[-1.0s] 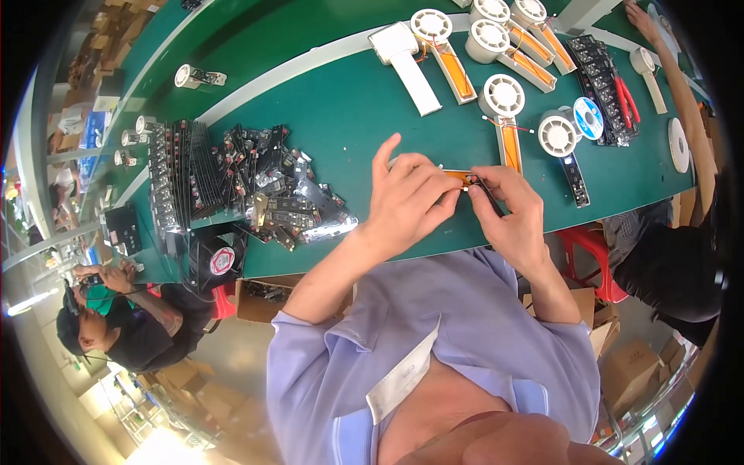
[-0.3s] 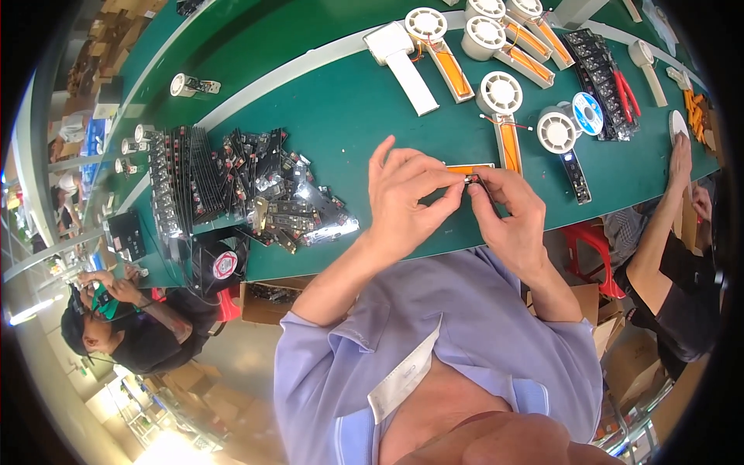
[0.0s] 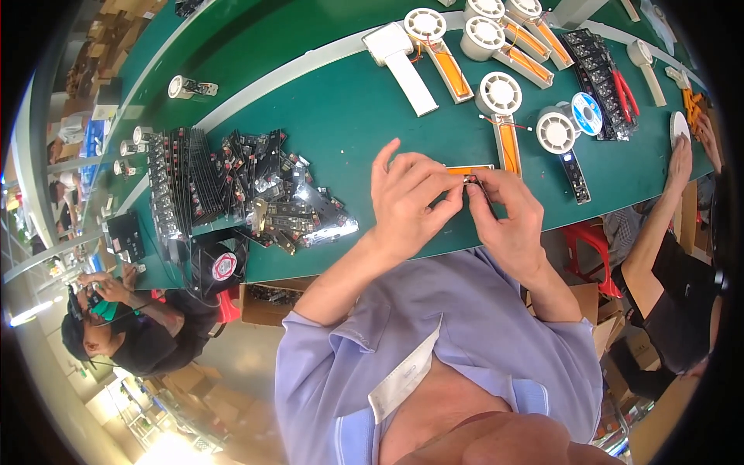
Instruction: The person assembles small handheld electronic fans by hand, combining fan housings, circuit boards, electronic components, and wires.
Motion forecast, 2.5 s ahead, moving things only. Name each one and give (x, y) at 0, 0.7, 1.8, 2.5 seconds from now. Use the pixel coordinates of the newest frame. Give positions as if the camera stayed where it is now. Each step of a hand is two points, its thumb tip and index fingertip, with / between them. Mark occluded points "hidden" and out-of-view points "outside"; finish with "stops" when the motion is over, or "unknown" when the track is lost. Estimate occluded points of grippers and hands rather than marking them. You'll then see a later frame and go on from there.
left hand: (453, 188)/(456, 182) (454, 185)/(456, 182) (443, 182)/(444, 168) (450, 181)/(451, 174)
right hand: (472, 188)/(477, 171) (470, 187)/(472, 171) (465, 183)/(468, 168) (464, 181)/(466, 160)

